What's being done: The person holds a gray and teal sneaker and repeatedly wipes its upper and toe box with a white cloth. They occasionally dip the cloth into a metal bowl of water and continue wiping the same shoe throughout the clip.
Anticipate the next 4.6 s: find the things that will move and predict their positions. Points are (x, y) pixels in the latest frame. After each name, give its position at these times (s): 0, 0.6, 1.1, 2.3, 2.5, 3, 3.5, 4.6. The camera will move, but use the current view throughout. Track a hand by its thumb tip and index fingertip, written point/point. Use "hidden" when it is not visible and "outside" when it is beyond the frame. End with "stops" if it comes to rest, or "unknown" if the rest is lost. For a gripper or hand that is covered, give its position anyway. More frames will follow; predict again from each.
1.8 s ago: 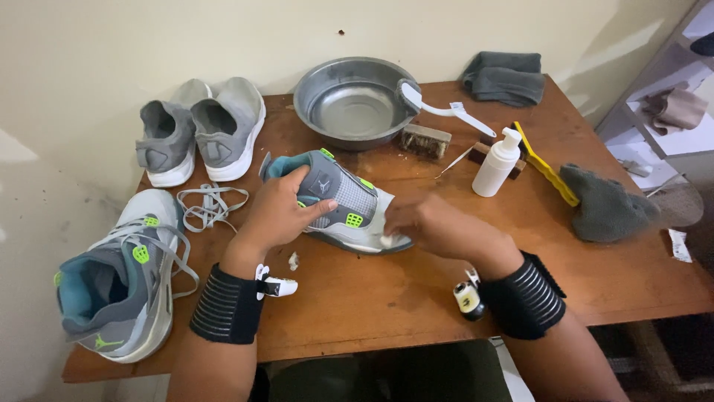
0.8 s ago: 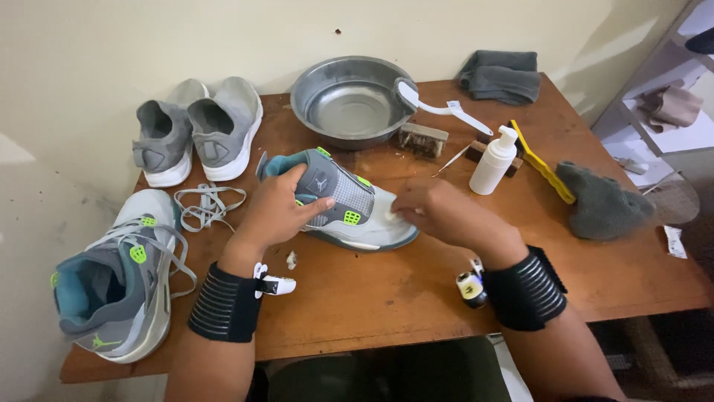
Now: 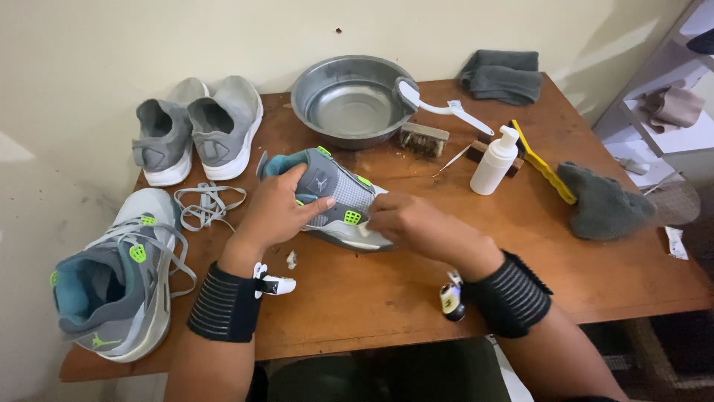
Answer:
small white cleaning pad: (365, 228) (377, 224) (390, 216) (391, 218) (362, 237) (385, 229) (381, 138) (362, 103)
right hand: (376, 229)/(370, 233) (393, 219)/(385, 229) (400, 210)/(391, 221) (403, 210)/(392, 220) (374, 231)/(362, 242) (394, 220)/(381, 227) (393, 138)/(384, 138) (369, 101)/(371, 99)

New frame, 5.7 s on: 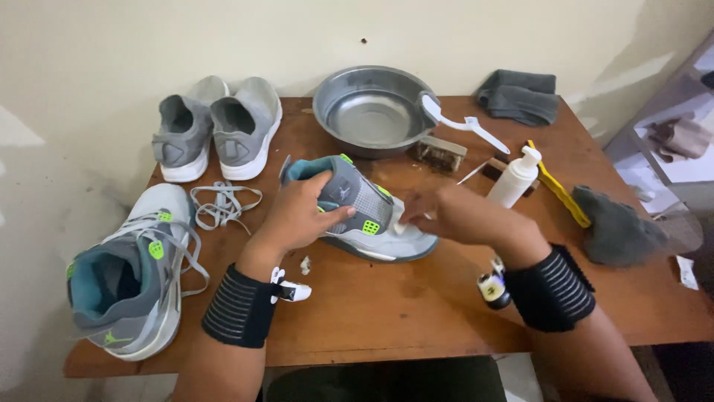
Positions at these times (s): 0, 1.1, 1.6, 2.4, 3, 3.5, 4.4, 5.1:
small white cleaning pad: (399, 227) (416, 220) (415, 218) (400, 237) (417, 228) (413, 226) (402, 222) (421, 206)
left hand: (352, 208)/(337, 179) (354, 208)/(333, 176) (353, 207)/(334, 176) (353, 209)/(332, 176) (352, 210)/(334, 181) (355, 209)/(332, 179) (357, 213)/(334, 181) (351, 223)/(346, 195)
right hand: (413, 228)/(396, 224) (431, 215)/(414, 216) (425, 218)/(414, 217) (411, 235)/(400, 233) (422, 223)/(421, 228) (423, 220)/(415, 227) (408, 215)/(392, 221) (428, 200)/(422, 203)

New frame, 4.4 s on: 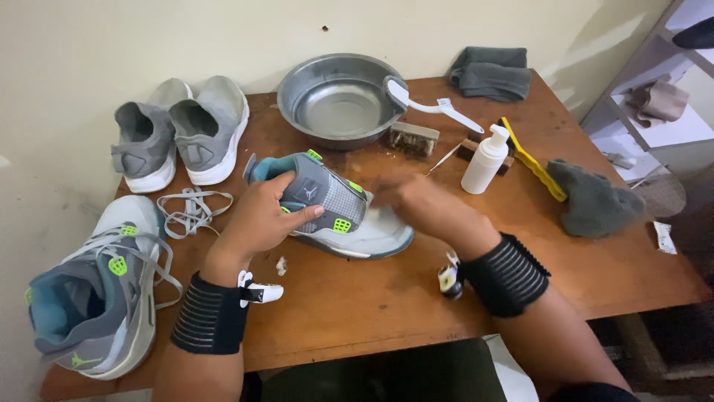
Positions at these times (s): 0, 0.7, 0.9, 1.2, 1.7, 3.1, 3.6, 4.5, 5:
small white cleaning pad: (374, 212) (393, 194) (376, 222) (379, 209) (375, 219) (358, 238) (364, 231) (384, 205) (385, 220)
left hand: (325, 208)/(302, 177) (320, 219)/(314, 190) (323, 218)/(315, 188) (323, 219)/(314, 189) (324, 219)/(312, 188) (327, 212)/(305, 180) (325, 212)/(308, 187) (325, 209)/(301, 177) (320, 210)/(306, 182)
right hand: (379, 204)/(363, 212) (400, 187)/(393, 190) (378, 217)/(370, 223) (385, 211)/(378, 209) (382, 215)/(370, 217) (364, 240)/(357, 239) (372, 233)/(361, 231) (393, 207)/(387, 209) (390, 215)/(384, 222)

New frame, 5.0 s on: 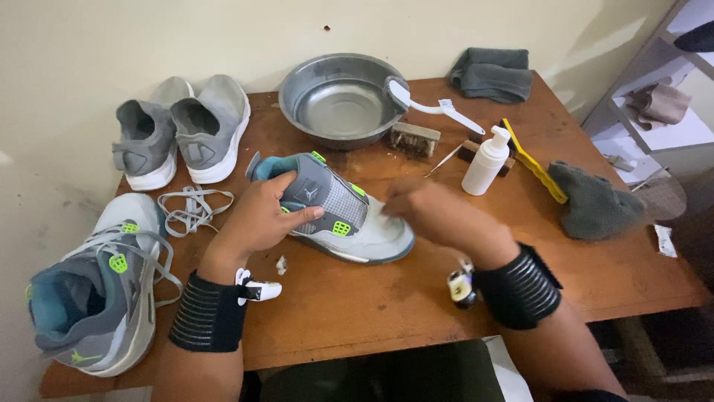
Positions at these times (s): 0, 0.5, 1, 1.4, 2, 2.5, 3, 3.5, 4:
unlaced gray and teal sneaker: (331, 210) (334, 220) (330, 208) (321, 198) (321, 196) (312, 206) (310, 201) stops
small white cleaning pad: (386, 220) (432, 176) (382, 228) (389, 203) (402, 185) (422, 204) stops
white foam pump bottle: (485, 164) (485, 164) (485, 164) (485, 164) (485, 164) (485, 164) (467, 150) (372, 211) (372, 208)
left hand: (321, 210)/(307, 182) (317, 227)/(315, 195) (316, 211)/(307, 190) (315, 196)/(299, 183) (319, 203)/(286, 174) (297, 196)/(273, 166) (300, 185)/(261, 149) (295, 177)/(278, 151) (293, 178)/(274, 150)
right hand: (391, 215)/(384, 222) (443, 174)/(425, 164) (389, 228)/(381, 227) (401, 203)/(400, 204) (413, 189)/(405, 184) (432, 168)/(431, 161) (464, 154)/(488, 116) (367, 224)/(343, 190) (377, 221)/(352, 188)

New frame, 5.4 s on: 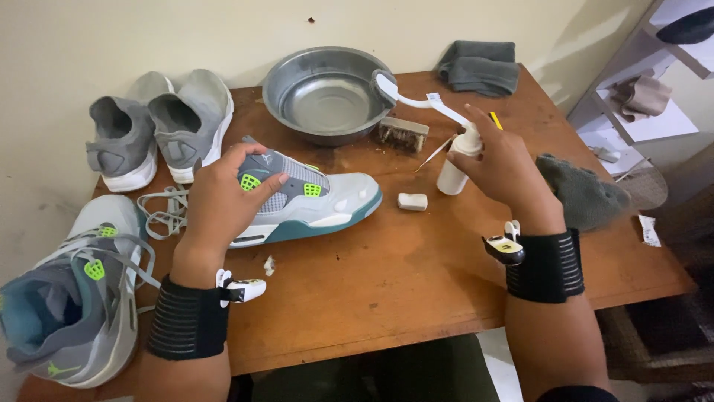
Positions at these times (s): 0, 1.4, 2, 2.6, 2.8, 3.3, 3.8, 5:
small white cleaning pad: (412, 201) (345, 202) (345, 206) (357, 201) (371, 189) (370, 189) (371, 185) (363, 185)
right hand: (454, 162)/(464, 107) (363, 203)/(351, 199) (362, 207)/(353, 206) (368, 204)/(360, 200) (382, 192)/(378, 188) (378, 193)/(373, 189) (380, 186)/(375, 184) (376, 192)/(369, 190)

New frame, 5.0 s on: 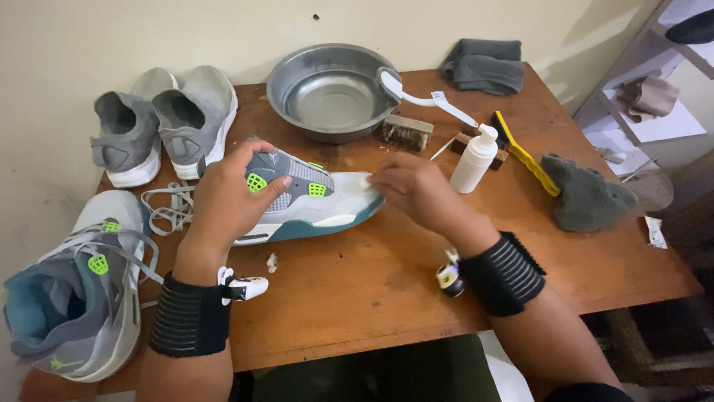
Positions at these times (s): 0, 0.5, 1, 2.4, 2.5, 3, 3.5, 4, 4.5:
small white cleaning pad: (366, 182) (367, 182) (367, 184) (373, 189) (380, 185) (380, 204) (375, 209) (369, 206) (351, 221)
left hand: (284, 179)/(270, 149) (284, 181)/(271, 151) (284, 182)/(270, 152) (291, 180)/(281, 167) (290, 181)/(281, 168) (286, 199)/(281, 180) (285, 212)/(270, 182) stops
right hand: (379, 189)/(372, 187) (381, 189)/(376, 185) (382, 190)/(374, 186) (382, 191)/(374, 191) (393, 183)/(387, 181) (391, 200)/(385, 200) (385, 207)/(385, 208) (380, 209)/(376, 207) (366, 221)/(360, 222)

